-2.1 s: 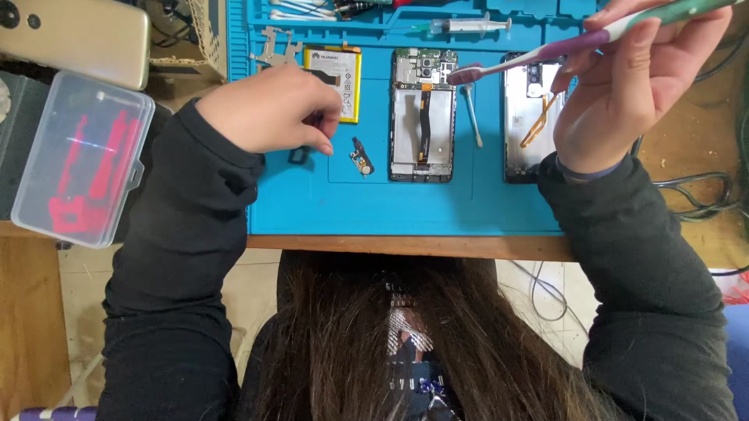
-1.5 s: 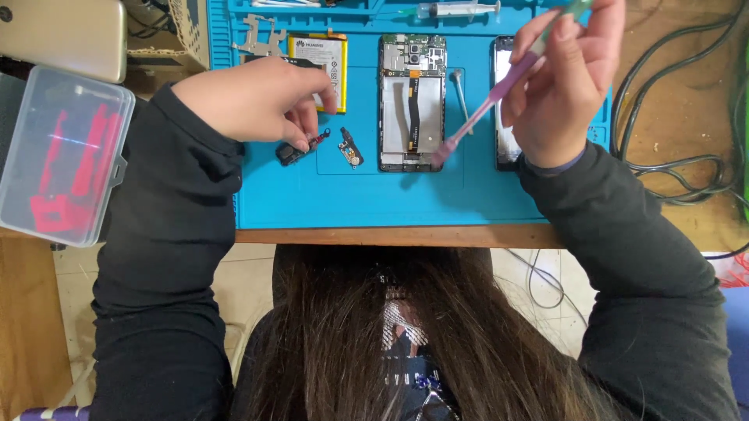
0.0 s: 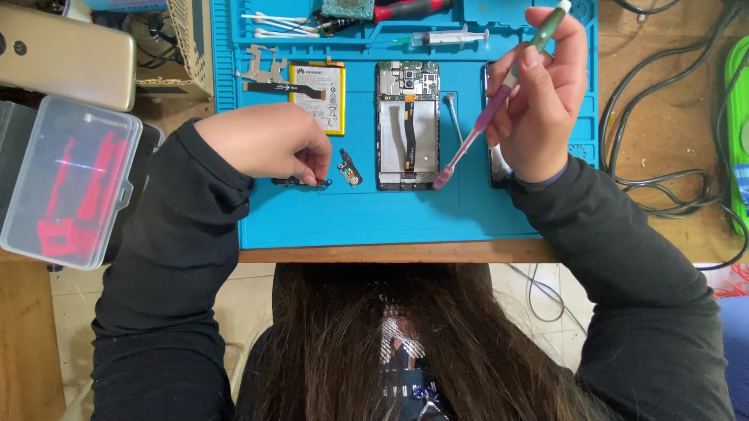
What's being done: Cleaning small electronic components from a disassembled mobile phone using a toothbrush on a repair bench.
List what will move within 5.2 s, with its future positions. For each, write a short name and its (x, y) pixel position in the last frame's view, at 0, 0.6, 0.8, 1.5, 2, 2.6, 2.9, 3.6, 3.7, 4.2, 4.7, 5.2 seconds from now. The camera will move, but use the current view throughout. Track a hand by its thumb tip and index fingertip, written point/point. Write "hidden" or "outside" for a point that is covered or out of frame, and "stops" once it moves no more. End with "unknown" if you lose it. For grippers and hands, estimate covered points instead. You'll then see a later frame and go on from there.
purple, white and green toothbrush: (499, 101) (498, 100) (497, 100) (496, 101) (495, 100) (495, 101) (495, 101) (507, 97) (514, 72) (518, 51) (510, 52) (496, 79)
black and orange flex cable: (286, 89) (286, 89) (286, 89) (286, 89) (286, 89) (288, 87) (288, 86) (353, 62) (377, 65) (412, 105) (403, 84) (398, 68)
left hand: (312, 180)/(318, 183) (313, 179)/(319, 182) (313, 180)/(319, 182) (311, 179)/(314, 181) (307, 191)/(310, 187) (327, 125)/(307, 112) (281, 100)/(275, 75) (343, 78)/(350, 56) (359, 89)/(373, 58) (404, 139)/(418, 98) (401, 139)/(409, 85) (402, 133)/(402, 87)
right hand: (531, 51)/(525, 22) (529, 50)/(525, 23) (529, 51)/(523, 24) (525, 52)/(520, 24) (523, 52)/(522, 24) (525, 52)/(521, 23) (525, 53)/(521, 24) (546, 38)/(534, 20) (564, 29)/(543, 24) (563, 30)/(555, 25) (558, 31)/(551, 21) (537, 51)/(535, 44)

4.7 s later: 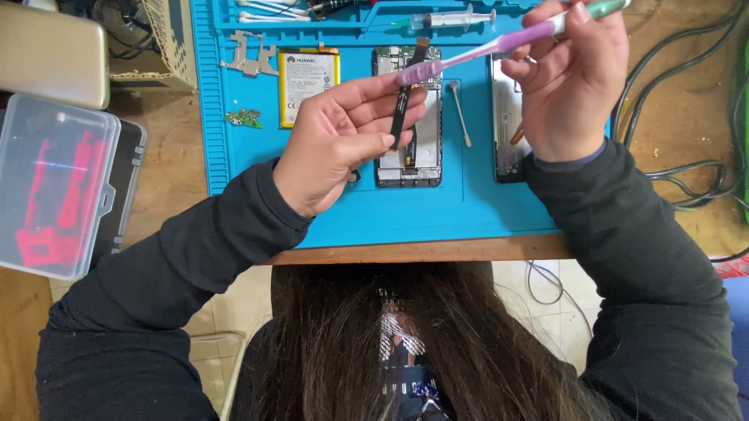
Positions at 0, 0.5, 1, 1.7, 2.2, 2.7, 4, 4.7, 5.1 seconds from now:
purple, white and green toothbrush: (518, 39) (503, 69) (523, 54) (559, 43) (550, 47) (494, 79) (515, 63) (533, 65) (529, 64)
black and orange flex cable: (404, 101) (401, 83) (406, 92) (409, 135) (399, 108) (379, 84) (384, 120) (374, 100) (391, 147)
left hand: (400, 137)/(408, 77) (401, 131)/(400, 81) (400, 145)/(403, 73) (408, 184)/(428, 87) (405, 151)/(409, 75) (376, 105)/(385, 63) (386, 122)/(380, 114) (385, 117)/(372, 32) (393, 123)/(396, 79)
right hand: (573, 15)/(565, 3) (549, 37)/(547, 30) (582, 22)/(579, 11) (628, 8)/(607, 10) (608, 55)/(621, 55) (536, 82)/(552, 68) (572, 70)/(572, 59) (585, 77)/(594, 56) (576, 52)/(586, 14)

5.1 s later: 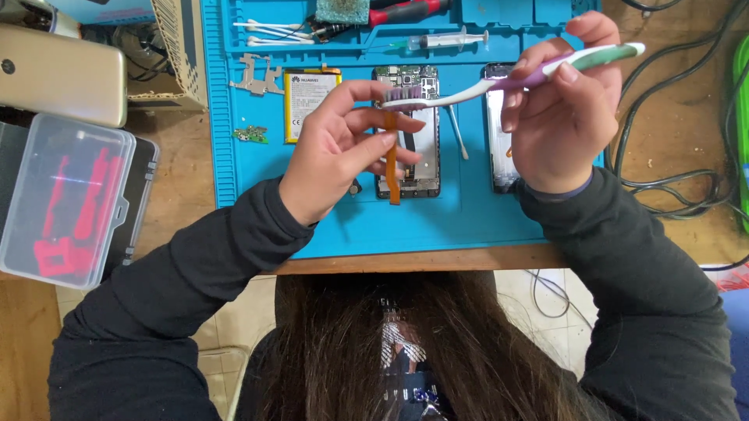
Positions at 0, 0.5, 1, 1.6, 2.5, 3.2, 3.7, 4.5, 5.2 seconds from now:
purple, white and green toothbrush: (520, 80) (505, 87) (517, 83) (511, 90) (517, 72) (538, 61) (530, 72) (535, 73) (542, 76)
black and orange flex cable: (391, 158) (389, 162) (397, 175) (408, 185) (406, 183) (407, 185) (407, 199) stops
left hand: (393, 136)/(394, 95) (394, 138)/(405, 108) (404, 151)/(418, 112) (412, 172)/(425, 124) (416, 168)/(430, 128) (417, 170)/(434, 146) (420, 180)/(437, 151) (422, 182)/(439, 154) (419, 184)/(438, 148)
right hand: (563, 68)/(570, 33) (544, 66)/(549, 32) (558, 53)/(564, 21) (558, 62)/outside (497, 79)/(523, 14) (522, 68)/(537, 13) (514, 78)/(526, 20) (514, 83)/(528, 25) (522, 83)/(538, 24)

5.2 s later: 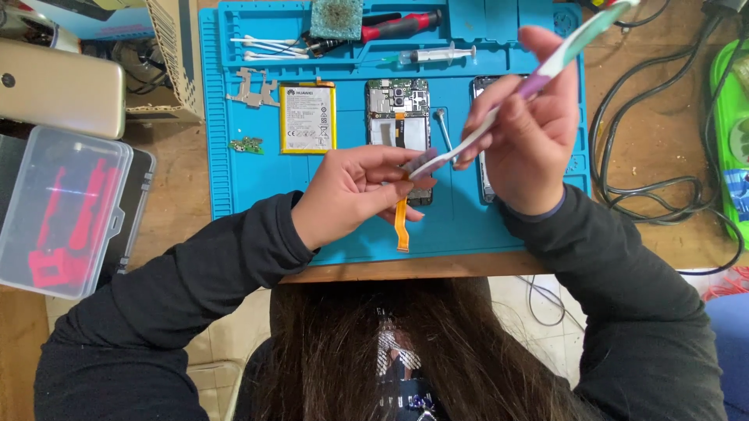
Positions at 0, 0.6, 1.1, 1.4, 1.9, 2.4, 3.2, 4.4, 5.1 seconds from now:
purple, white and green toothbrush: (527, 89) (532, 88) (541, 85) (547, 87) (594, 86) (443, 163) (476, 134) (496, 105) (512, 101)
black and orange flex cable: (401, 208) (401, 206) (400, 201) (402, 203) (402, 208) (401, 211) (421, 173) (372, 123) (373, 126)
left hand: (412, 193)/(430, 158) (412, 191)/(427, 155) (409, 187)/(425, 149) (410, 190)/(426, 153) (412, 192)/(428, 164) (412, 189)/(423, 175) (416, 194)/(427, 176) (390, 145)/(378, 143) (392, 146)/(382, 147)
right hand: (508, 96)/(521, 41) (511, 96)/(523, 44) (524, 84)/(537, 43) (526, 87)/(548, 41) (574, 80)/(608, 51) (408, 168)/(409, 159) (444, 133)/(450, 114) (462, 121)/(473, 108) (479, 110)/(489, 107)

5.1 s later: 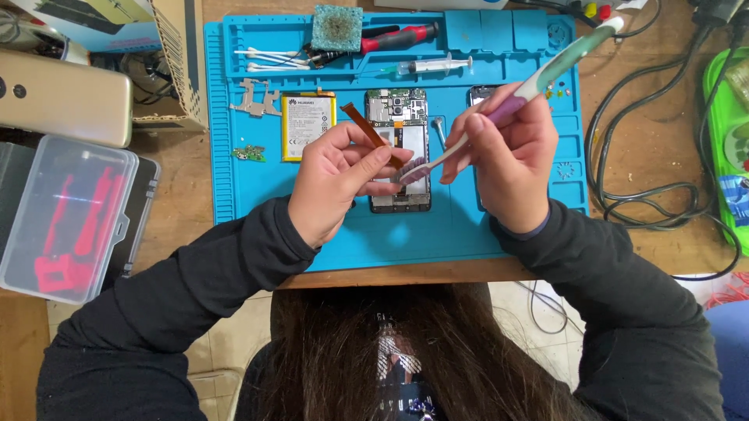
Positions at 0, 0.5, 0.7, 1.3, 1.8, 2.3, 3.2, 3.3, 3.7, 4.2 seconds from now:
purple, white and green toothbrush: (506, 110) (490, 112) (517, 97) (511, 106) (508, 106) (489, 107) (475, 105) (477, 104) (472, 101) (472, 100)
black and orange flex cable: (371, 134) (371, 137) (372, 139) (379, 145) (375, 142) (376, 135) (393, 153) (393, 154) (401, 164) (401, 166)
left hand: (390, 153)/(381, 154) (390, 154)/(385, 152) (390, 155)/(386, 152) (395, 160)/(392, 154) (388, 154)/(383, 154) (389, 147)/(390, 143) (402, 161)/(404, 160) (402, 161)/(404, 161) (410, 172)/(407, 174) (410, 174)/(407, 175)
right hand: (473, 119)/(484, 115) (458, 128)/(469, 115) (484, 109)/(491, 104) (478, 115)/(489, 116) (480, 114)/(489, 110) (469, 118)/(468, 108) (460, 113)/(454, 110) (463, 113)/(457, 109) (458, 111)/(457, 115) (457, 112)/(457, 114)

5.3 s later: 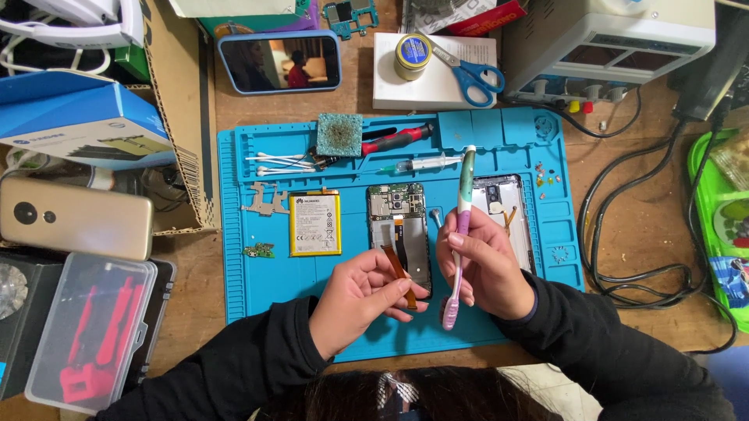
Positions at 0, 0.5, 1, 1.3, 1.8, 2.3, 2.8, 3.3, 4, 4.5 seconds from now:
purple, white and green toothbrush: (462, 226) (463, 226) (478, 223) (491, 212) (492, 221) (485, 224) (509, 227) (503, 237) (498, 241) (495, 239)
black and orange flex cable: (400, 274) (401, 275) (386, 245) (366, 234) (358, 234) (362, 238) (369, 244) (381, 257) (328, 282) (341, 302)
left hand: (410, 285)/(405, 283) (410, 287)/(406, 285) (398, 266)/(399, 259) (380, 245)/(382, 239) (374, 243)/(374, 241) (378, 251)/(378, 246) (384, 257)/(385, 252) (394, 270)/(395, 267) (293, 272)/(290, 277) (298, 297)/(298, 275)
right hand: (450, 234)/(448, 234) (450, 234)/(450, 236) (465, 229)/(461, 218) (476, 209)/(481, 201) (474, 222)/(481, 213) (462, 231)/(469, 224) (487, 229)/(494, 226) (485, 240)/(488, 234) (475, 243)/(481, 244) (472, 241)/(480, 242)

